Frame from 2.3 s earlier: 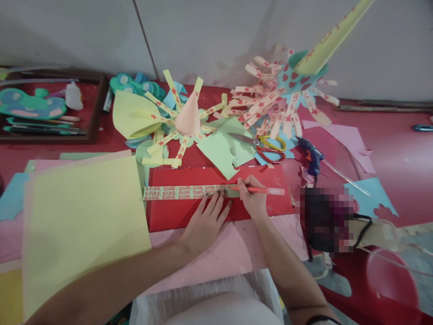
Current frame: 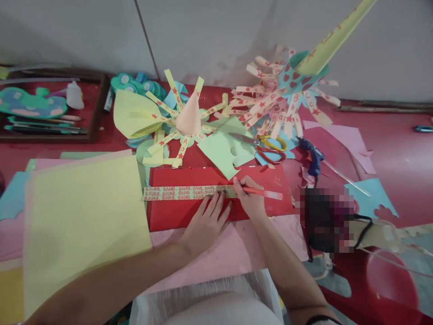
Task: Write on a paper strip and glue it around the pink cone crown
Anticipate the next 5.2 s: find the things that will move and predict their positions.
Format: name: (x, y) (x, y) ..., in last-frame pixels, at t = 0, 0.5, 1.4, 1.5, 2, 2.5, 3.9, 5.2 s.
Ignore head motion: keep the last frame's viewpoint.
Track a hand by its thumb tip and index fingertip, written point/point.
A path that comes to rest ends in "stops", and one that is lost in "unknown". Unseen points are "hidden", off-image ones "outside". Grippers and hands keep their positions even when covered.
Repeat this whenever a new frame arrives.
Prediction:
right hand: (235, 179)/(243, 192) (235, 179)/(244, 192) (239, 179)/(245, 190) (238, 178)/(245, 191) (238, 179)/(245, 191) (240, 178)/(245, 191) (241, 177)/(246, 192) (245, 177)/(250, 191)

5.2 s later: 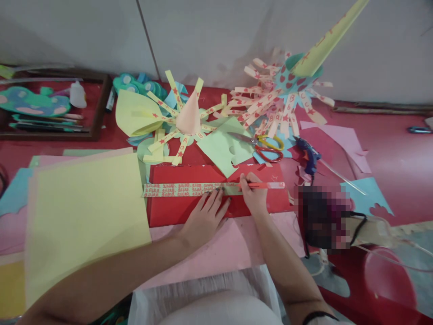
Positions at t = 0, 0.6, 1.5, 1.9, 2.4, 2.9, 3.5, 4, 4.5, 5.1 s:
red pen: (257, 185) (258, 185) (264, 191) (256, 193) (256, 190) (256, 190) (257, 191) (258, 191) (259, 191) (262, 184)
left hand: (226, 216)/(228, 200) (225, 216)/(227, 197) (223, 217)/(222, 197) (222, 217)/(220, 197) (223, 217)/(224, 197) stops
right hand: (242, 175)/(248, 189) (240, 173)/(243, 186) (243, 177)/(241, 188) (236, 181)/(238, 191) (236, 179)/(243, 192) (234, 180)/(243, 193) (237, 179)/(245, 193) (238, 179)/(245, 194) (239, 180)/(246, 193) (243, 175)/(241, 182)

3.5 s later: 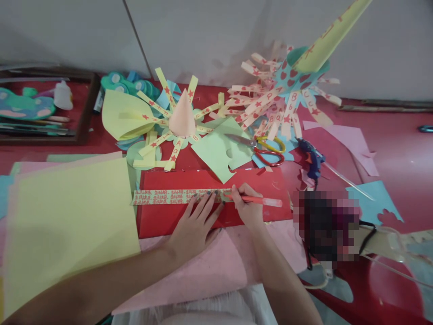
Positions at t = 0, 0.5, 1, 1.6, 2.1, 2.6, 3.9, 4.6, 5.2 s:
red pen: (255, 200) (256, 199) (257, 199) (261, 191) (263, 201) stops
right hand: (234, 186)/(242, 201) (235, 186)/(242, 202) (236, 186)/(244, 201) (240, 182)/(239, 189) (239, 187)/(243, 200) (236, 186)/(245, 203) stops

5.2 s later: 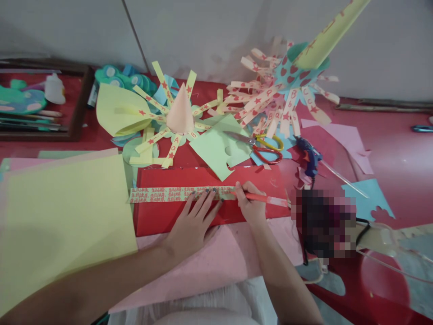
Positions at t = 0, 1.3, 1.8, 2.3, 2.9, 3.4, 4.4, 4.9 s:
right hand: (238, 184)/(245, 200) (243, 182)/(242, 187) (232, 185)/(240, 198) (231, 186)/(240, 198) (232, 186)/(240, 198) (235, 183)/(239, 193) (230, 186)/(241, 199) (232, 184)/(241, 198)

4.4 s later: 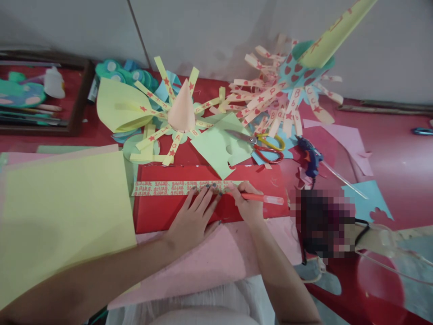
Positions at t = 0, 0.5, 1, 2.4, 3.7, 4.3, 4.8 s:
right hand: (230, 185)/(242, 198) (233, 183)/(242, 197) (235, 182)/(246, 198) (234, 184)/(243, 199) (238, 181)/(245, 196) stops

